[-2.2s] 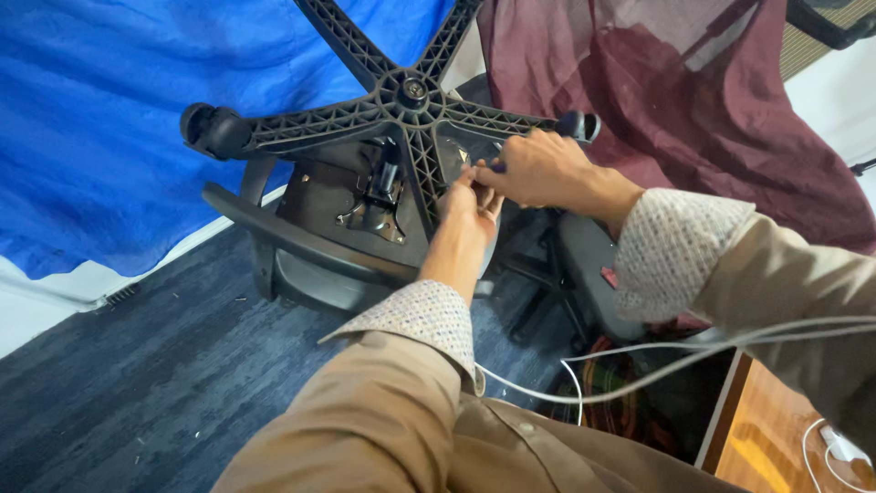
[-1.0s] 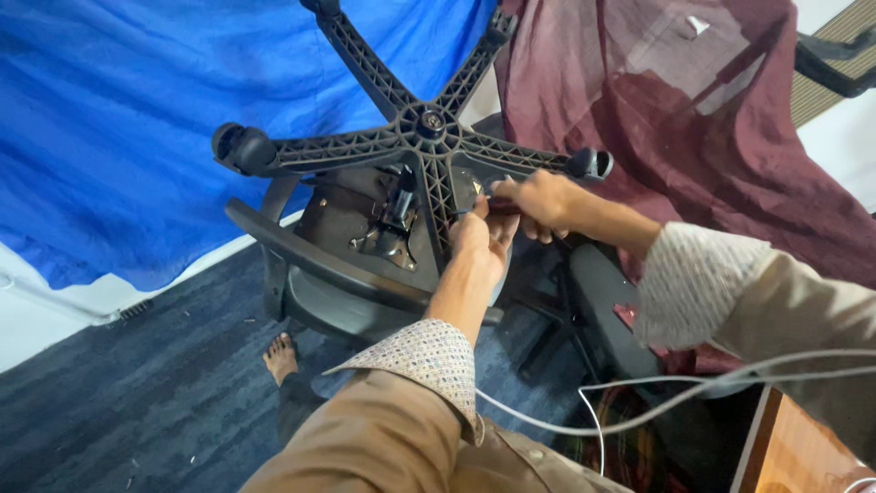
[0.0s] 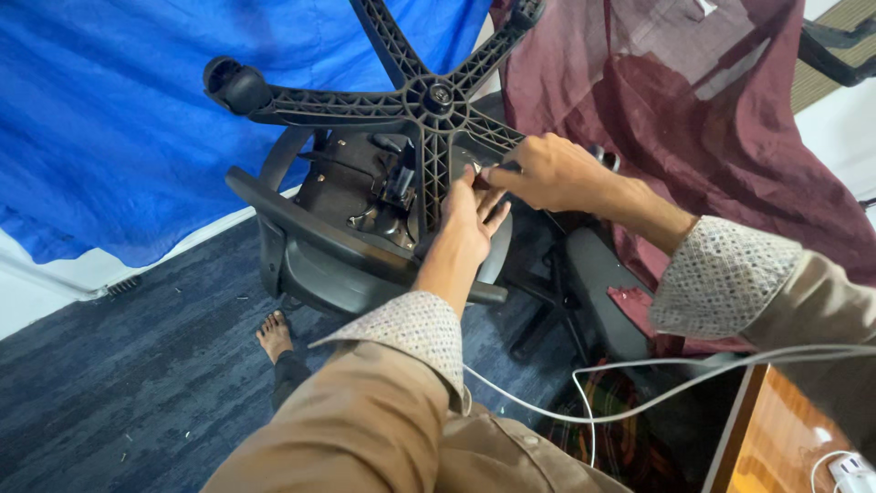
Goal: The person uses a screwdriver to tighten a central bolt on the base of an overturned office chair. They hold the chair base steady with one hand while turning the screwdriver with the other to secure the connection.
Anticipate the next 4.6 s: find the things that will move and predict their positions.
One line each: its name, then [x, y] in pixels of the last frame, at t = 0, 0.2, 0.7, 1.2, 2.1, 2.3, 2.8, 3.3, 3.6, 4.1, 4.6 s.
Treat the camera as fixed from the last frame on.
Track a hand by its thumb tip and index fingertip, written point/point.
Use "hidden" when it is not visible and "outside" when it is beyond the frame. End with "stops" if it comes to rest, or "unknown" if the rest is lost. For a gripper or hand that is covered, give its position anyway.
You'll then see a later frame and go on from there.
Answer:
red and black handled screwdriver: [483, 178] [493, 175] [485, 168] [473, 171] [479, 167] [478, 170] [475, 167] [471, 167] [472, 159] [471, 154] [467, 153]
left hand: [470, 168]/[489, 170] [473, 166]/[487, 166] [461, 171]/[474, 166] [450, 163]/[473, 170] [462, 158]/[471, 170] [459, 160]/[472, 182] [459, 167]/[470, 187] [457, 160]/[466, 181] [449, 159]/[467, 172] [452, 154]/[459, 178] [478, 176]/[468, 153]
right hand: [496, 178]/[506, 175] [506, 167]/[488, 170] [500, 158]/[502, 167] [493, 171]/[507, 167] [487, 140]/[516, 174] [483, 190]/[480, 160] [473, 185]/[475, 158] [471, 149]/[494, 161] [477, 173]/[490, 169] [481, 152]/[477, 131] [460, 126]/[491, 139]

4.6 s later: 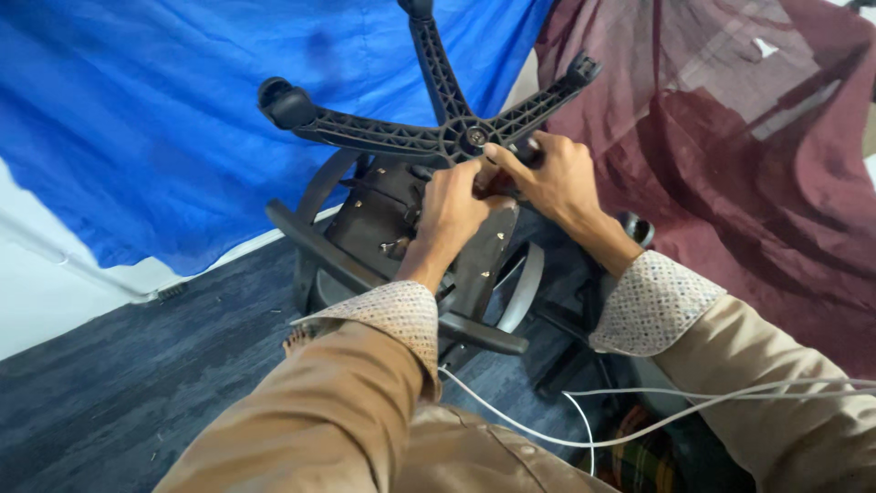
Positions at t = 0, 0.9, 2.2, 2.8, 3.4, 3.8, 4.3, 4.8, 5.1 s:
red and black handled screwdriver: [501, 178] [495, 176] [507, 186] [503, 191] [515, 189] [527, 181] [535, 182] [528, 185] [520, 189]
left hand: [510, 201]/[502, 177] [508, 196]/[500, 177] [508, 211]/[491, 186] [452, 238]/[432, 225] [481, 247]/[464, 243] [490, 244]/[462, 236] [496, 241]/[464, 232] [496, 234]/[462, 200] [529, 207]/[518, 189]
right hand: [495, 152]/[525, 164] [507, 157]/[499, 125] [501, 161]/[526, 150] [513, 165]/[527, 138] [521, 174]/[534, 129] [531, 166]/[546, 120] [547, 165]/[562, 115] [533, 174]/[548, 121] [527, 167]/[540, 130]

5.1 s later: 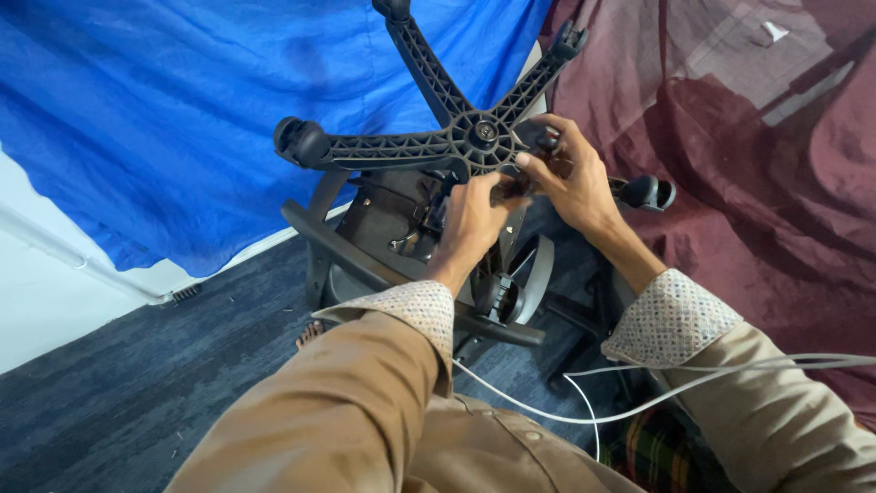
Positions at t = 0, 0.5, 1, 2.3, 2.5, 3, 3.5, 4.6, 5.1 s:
left hand: [527, 199]/[516, 182] [525, 195]/[504, 173] [528, 200]/[507, 180] [525, 198]/[511, 178] [529, 197]/[526, 170] [521, 193]/[515, 175] [525, 192]/[513, 164] [523, 191]/[502, 165] [512, 187]/[501, 169]
right hand: [524, 160]/[536, 121] [525, 151]/[552, 131] [518, 154]/[547, 131] [523, 149]/[536, 120] [526, 164]/[524, 125] [534, 159]/[529, 122] [533, 162]/[528, 125] [526, 142]/[532, 117] [517, 153]/[540, 128]

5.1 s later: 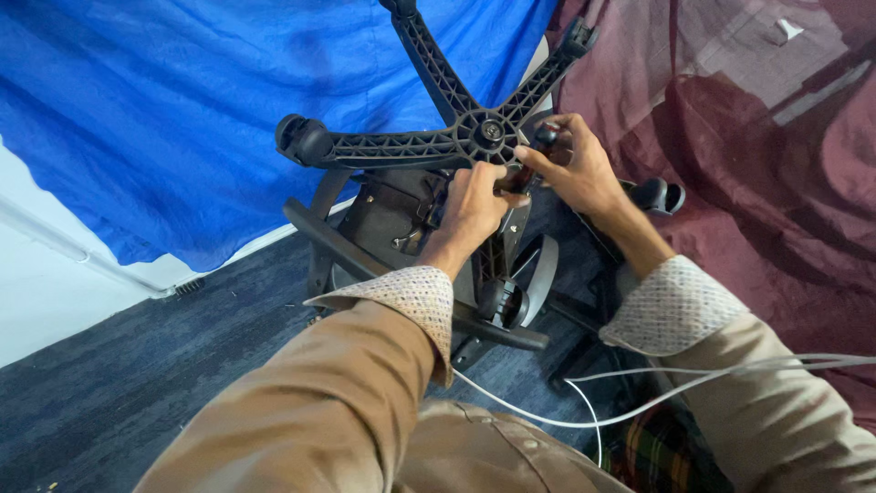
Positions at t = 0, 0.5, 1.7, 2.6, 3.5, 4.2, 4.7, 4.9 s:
left hand: [517, 188]/[506, 169] [528, 198]/[518, 177] [525, 200]/[511, 181] [533, 204]/[513, 172] [522, 197]/[511, 170] [522, 211]/[499, 188] [517, 200]/[518, 178] [530, 198]/[511, 177]
right hand: [522, 153]/[545, 128] [519, 158]/[558, 138] [527, 141]/[541, 111] [516, 154]/[555, 134] [537, 160]/[526, 126] [525, 161]/[544, 126] [531, 158]/[535, 121] [519, 152]/[555, 125]

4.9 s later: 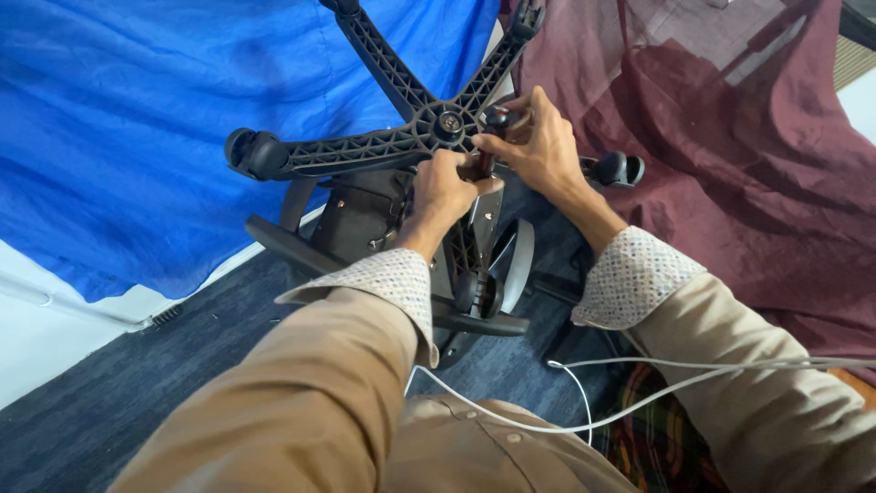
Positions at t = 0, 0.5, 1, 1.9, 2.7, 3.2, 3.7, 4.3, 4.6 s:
right hand: [479, 140]/[512, 109] [481, 137]/[511, 114] [482, 138]/[502, 107] [485, 138]/[487, 101] [483, 148]/[509, 114] [478, 143]/[495, 110] [486, 146]/[499, 108] [492, 136]/[515, 109] [485, 137]/[476, 99]

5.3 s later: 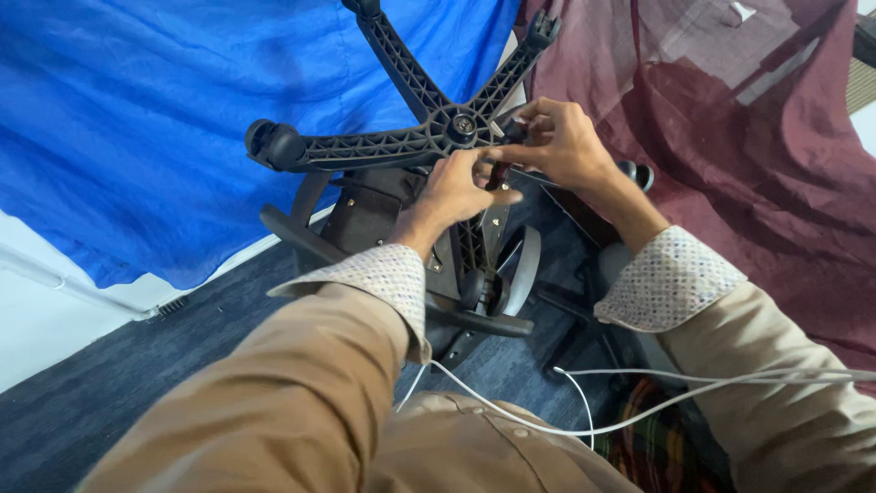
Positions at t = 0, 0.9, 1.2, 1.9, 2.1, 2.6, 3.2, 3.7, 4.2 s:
left hand: [507, 200]/[493, 160] [502, 185]/[494, 162] [503, 198]/[484, 175] [504, 190]/[491, 169] [502, 195]/[492, 163] [499, 191]/[495, 165] [503, 199]/[496, 176] [501, 195]/[499, 168] [509, 200]/[511, 181]
right hand: [500, 154]/[516, 124] [507, 148]/[508, 111] [498, 153]/[525, 128] [494, 154]/[518, 123] [505, 157]/[502, 128] [505, 154]/[498, 117] [507, 160]/[502, 126] [509, 158]/[501, 119] [503, 158]/[494, 126]

